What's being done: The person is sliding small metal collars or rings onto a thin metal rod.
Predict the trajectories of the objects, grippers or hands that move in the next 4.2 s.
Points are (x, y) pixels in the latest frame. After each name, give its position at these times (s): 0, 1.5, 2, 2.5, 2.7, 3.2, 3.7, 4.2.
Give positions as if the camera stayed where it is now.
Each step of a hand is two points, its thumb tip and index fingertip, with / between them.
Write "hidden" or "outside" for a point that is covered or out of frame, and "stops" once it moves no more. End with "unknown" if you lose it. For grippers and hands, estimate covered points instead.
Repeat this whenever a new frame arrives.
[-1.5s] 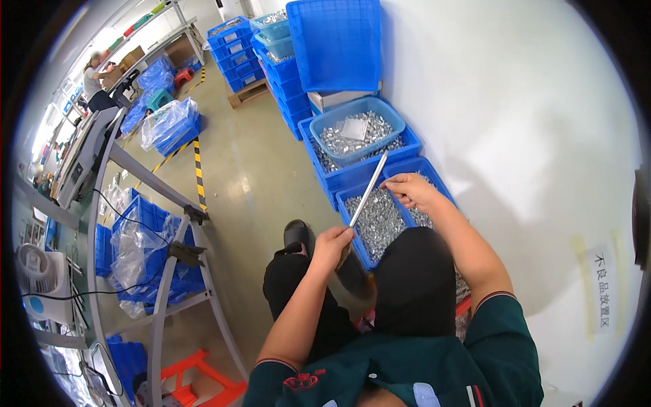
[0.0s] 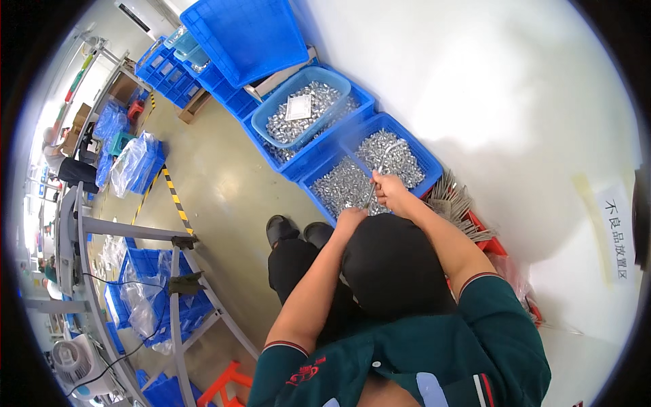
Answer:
thin metal rod: (374, 184) (325, 200) (318, 202) (326, 198) (324, 190) (318, 177) (324, 199) (331, 208)
left hand: (369, 211)/(364, 216) (308, 243)/(315, 251) (308, 247)/(315, 249) (313, 243)/(320, 243) (312, 241)/(319, 247) (313, 228)/(320, 234) (311, 247)/(317, 252) (313, 255)/(317, 260)
right hand: (374, 172)/(373, 184) (331, 142)/(340, 146) (322, 140)/(331, 145) (336, 133)/(341, 142) (339, 128)/(334, 134) (329, 194)/(327, 197) (353, 170)/(350, 175) (348, 161)/(346, 172)

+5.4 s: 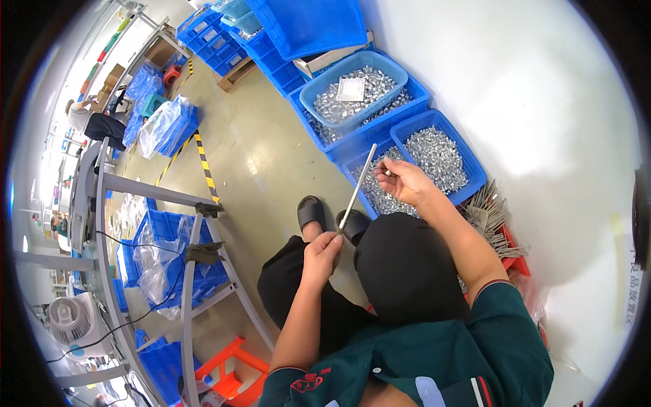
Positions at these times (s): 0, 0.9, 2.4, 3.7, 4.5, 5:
thin metal rod: (357, 188) (361, 200) (358, 183) (370, 201) (362, 196) (342, 193)
right hand: (387, 160)/(381, 166) (385, 151)/(385, 154) (388, 171)/(380, 158) (392, 149)/(389, 150) (376, 176)/(367, 190) (391, 195)/(393, 184)

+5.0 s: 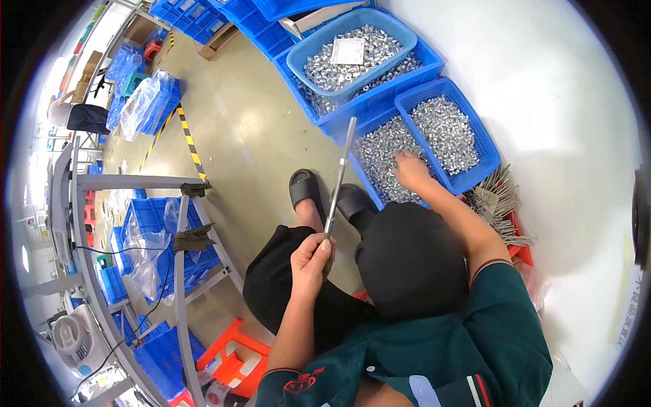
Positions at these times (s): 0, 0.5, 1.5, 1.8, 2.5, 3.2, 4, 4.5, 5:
thin metal rod: (340, 178) (343, 181) (348, 175) (349, 171) (360, 173) (382, 166) (402, 132) (462, 121) (431, 97)
handful of small metal collars: hidden (377, 160) (407, 157) (408, 155) (412, 150) (413, 151) (411, 140) (400, 135) (397, 152)
left hand: (327, 242)/(333, 242) (329, 243)/(335, 245) (334, 240)/(341, 243) (337, 236)/(344, 238) (341, 233)/(348, 237) (358, 225)/(363, 226) (373, 194)/(382, 199) (412, 166)/(414, 174) (397, 158)/(402, 167)
right hand: (394, 171)/(397, 158) (373, 172)/(367, 164) (408, 136)/(400, 145) (409, 136)/(401, 144) (415, 129)/(405, 137) (414, 128)/(404, 136) (407, 114)/(399, 128) (395, 107)/(384, 122) (393, 113)/(382, 127)

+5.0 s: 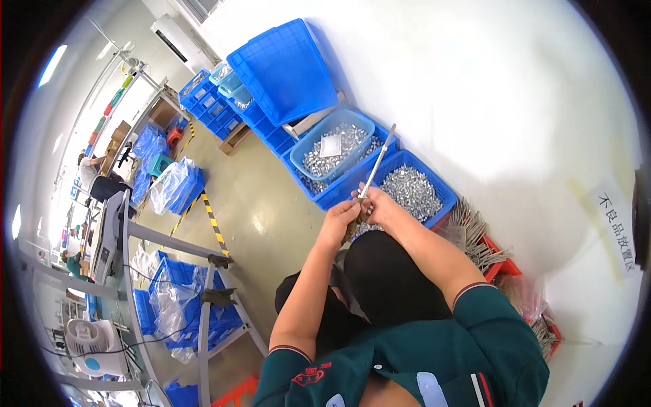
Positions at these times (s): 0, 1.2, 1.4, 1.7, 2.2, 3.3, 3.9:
thin metal rod: (376, 165) (339, 194) (312, 194) (292, 214) (303, 237) (342, 211) hidden
handful of small metal collars: (367, 209) (371, 165) (370, 175) (361, 179) (361, 184) (383, 139) (365, 144)
left hand: (357, 205)/(363, 211) (322, 240)/(328, 244) (305, 240)/(312, 243) (289, 261)/(296, 262) (291, 271)/(298, 272) (347, 234)/(350, 232) (335, 240)/(337, 235)
right hand: (360, 183)/(354, 193) (360, 149)/(355, 157) (360, 156)/(358, 166) (353, 164)/(346, 175) (356, 172)/(347, 176) (372, 126)/(369, 133) (351, 132)/(348, 138)

